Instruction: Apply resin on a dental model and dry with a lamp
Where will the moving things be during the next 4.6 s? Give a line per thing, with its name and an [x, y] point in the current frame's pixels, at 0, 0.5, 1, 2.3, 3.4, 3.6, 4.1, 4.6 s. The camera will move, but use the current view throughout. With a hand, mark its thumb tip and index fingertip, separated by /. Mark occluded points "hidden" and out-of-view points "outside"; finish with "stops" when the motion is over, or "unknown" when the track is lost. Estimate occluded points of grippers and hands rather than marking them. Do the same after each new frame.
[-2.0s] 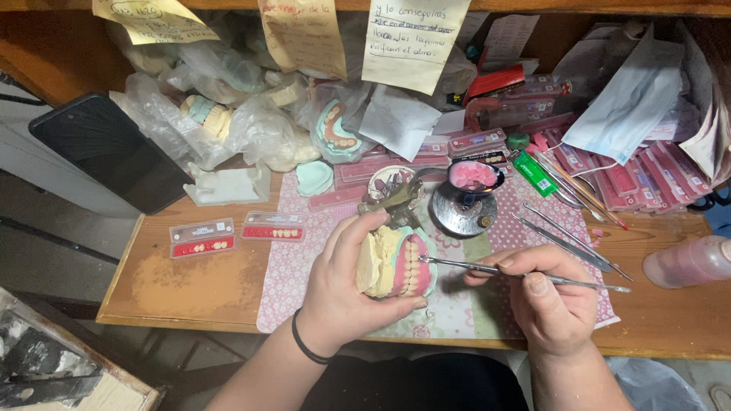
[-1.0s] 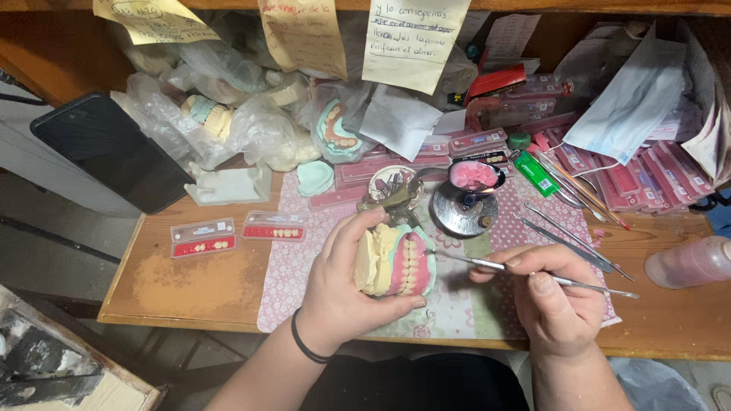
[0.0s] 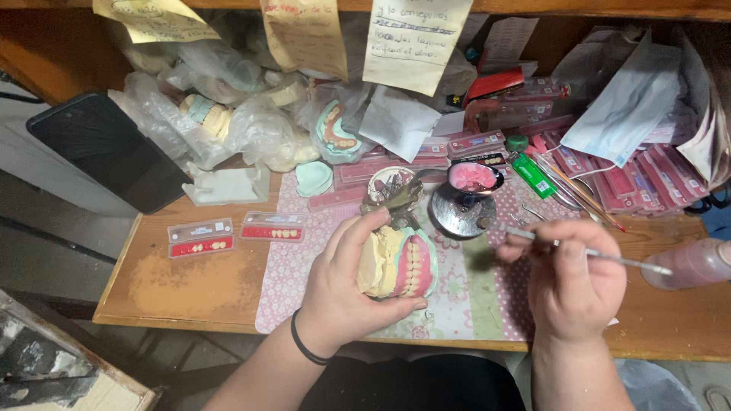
double-ended metal wax spatula: [580, 250] [522, 279] [522, 282] [526, 266] [523, 291] [523, 293] [578, 253] [566, 220]
right hand: [569, 242]/[545, 235] [527, 288]/[506, 276] [526, 292]/[506, 277] [527, 268]/[507, 257] [526, 301]/[503, 287] [527, 303]/[504, 288] [567, 238]/[549, 234] [562, 206]/[540, 210]

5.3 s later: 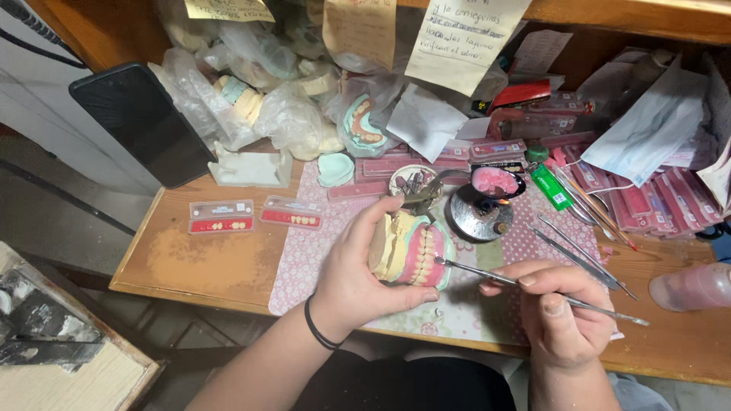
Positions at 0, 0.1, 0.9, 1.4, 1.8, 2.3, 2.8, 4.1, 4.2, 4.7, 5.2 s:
dental model with pink wax dentures: [411, 250] [411, 250] [410, 250] [411, 251] [412, 256] [410, 254] [408, 254] [412, 259] stops
double-ended metal wax spatula: [540, 291] [539, 286] [547, 294] [606, 245] [587, 225] [578, 280] [537, 304] [546, 288] [547, 286] [545, 275] [551, 290]
left hand: [433, 297]/[397, 202] [433, 297]/[398, 204] [432, 296]/[397, 201] [431, 296]/[396, 201] [431, 306]/[400, 212] [429, 307]/[398, 210] [429, 307]/[399, 210] [430, 311]/[403, 214] [431, 311]/[403, 215] [435, 318]/[408, 222] [434, 315]/[405, 217]
right hand: [547, 300]/[524, 289] [546, 294]/[526, 281] [552, 303]/[532, 291] [590, 228]/[574, 221] [586, 214]/[566, 213] [579, 285]/[554, 269] [549, 318]/[526, 303] [556, 301]/[534, 285] [558, 297]/[535, 279] [559, 286]/[533, 269] [566, 301]/[537, 284]

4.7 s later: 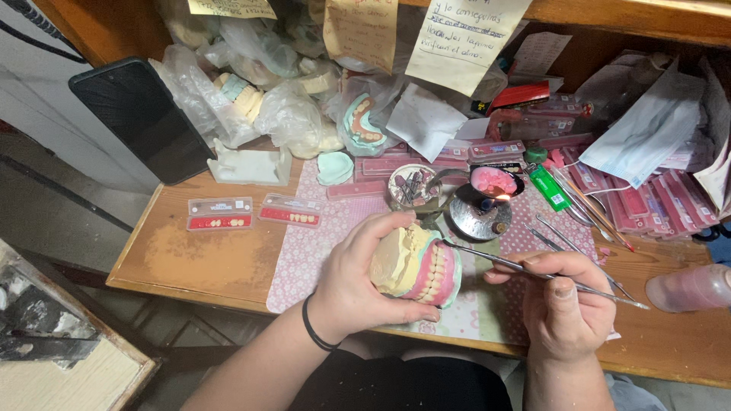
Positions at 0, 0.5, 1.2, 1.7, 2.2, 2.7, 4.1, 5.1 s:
dental model with pink wax dentures: [416, 265] [413, 262] [410, 256] [418, 282] [423, 269] [422, 267] [426, 276] [422, 276]
double-ended metal wax spatula: [543, 274] [549, 289] [577, 285] [587, 226] [592, 267] [554, 297] [562, 284] [601, 243]
left hand: [433, 316]/[407, 220] [432, 313]/[404, 215] [427, 308]/[399, 210] [426, 338]/[409, 234] [436, 318]/[418, 224] [436, 315]/[416, 222] [438, 326]/[421, 228] [438, 328]/[417, 231]
right hand: [556, 285]/[531, 268] [563, 299]/[535, 283] [586, 294]/[565, 282] [591, 214]/[568, 214] [603, 266]/[576, 256] [567, 307]/[541, 295] [578, 283]/[554, 281] [600, 231]/[578, 225]

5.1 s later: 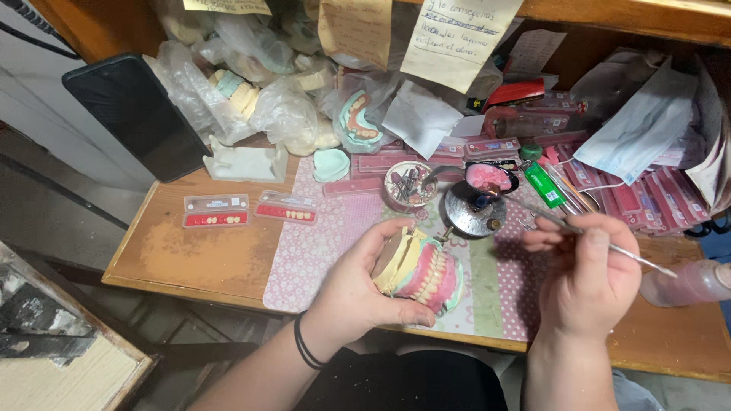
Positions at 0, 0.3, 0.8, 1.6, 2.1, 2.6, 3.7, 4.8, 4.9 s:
dental model with pink wax dentures: [418, 271] [416, 269] [415, 269] [415, 269] [419, 278] [418, 279] [416, 280] [402, 266] [401, 266]
double-ended metal wax spatula: [594, 237] [553, 295] [545, 305] [551, 305] [555, 292] [554, 301] [608, 248] [570, 231] [559, 227]
left hand: [434, 321]/[413, 227] [432, 318]/[411, 225] [432, 315]/[409, 223] [430, 319]/[409, 226] [432, 332]/[413, 230] [434, 336]/[412, 232] [431, 336]/[414, 238] [413, 318]/[384, 223] [412, 318]/[382, 222]
right hand: [593, 226]/[572, 221] [575, 304]/[545, 293] [561, 315]/[532, 304] [570, 313]/[542, 305] [578, 299]/[545, 287] [576, 307]/[544, 297] [600, 241]/[583, 230] [589, 212]/[572, 227] [576, 201]/[569, 222]

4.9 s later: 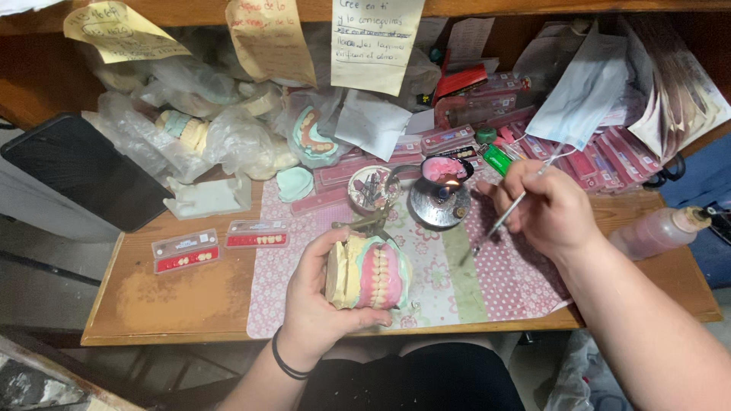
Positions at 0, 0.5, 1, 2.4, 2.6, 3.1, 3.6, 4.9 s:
double-ended metal wax spatula: [512, 207] [514, 218] [507, 219] [529, 246] [529, 244] [530, 248] [532, 243] [541, 245]
right hand: [523, 179]/[519, 200] [527, 183]/[523, 207] [514, 194]/[512, 213] [525, 250]/[519, 240] [522, 249]/[514, 240] [518, 251]/[513, 239] [524, 248]/[519, 239] [498, 328]/[557, 270]

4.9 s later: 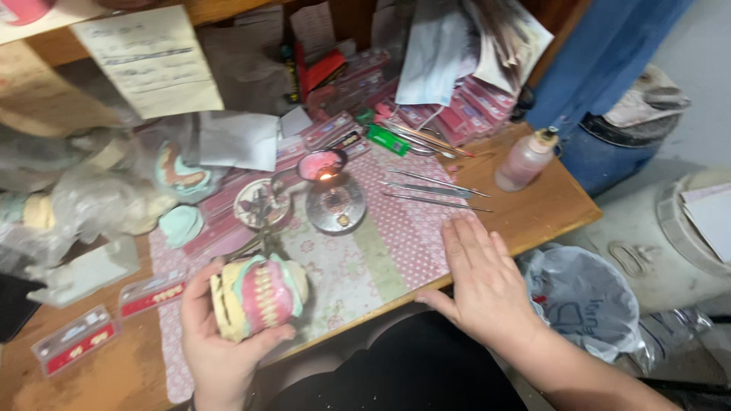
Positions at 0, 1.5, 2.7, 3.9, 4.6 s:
dental model with pink wax dentures: [258, 296] [125, 367] [222, 320] [251, 293] [249, 295]
left hand: [287, 335]/[219, 268] [175, 404]/[54, 350] outside/[167, 339] [271, 330]/[215, 258] [272, 318]/[218, 261]
right hand: [416, 296]/[447, 225] [270, 385]/[286, 279] [240, 386]/[239, 253] [297, 318]/[264, 249] [279, 320]/[261, 255]

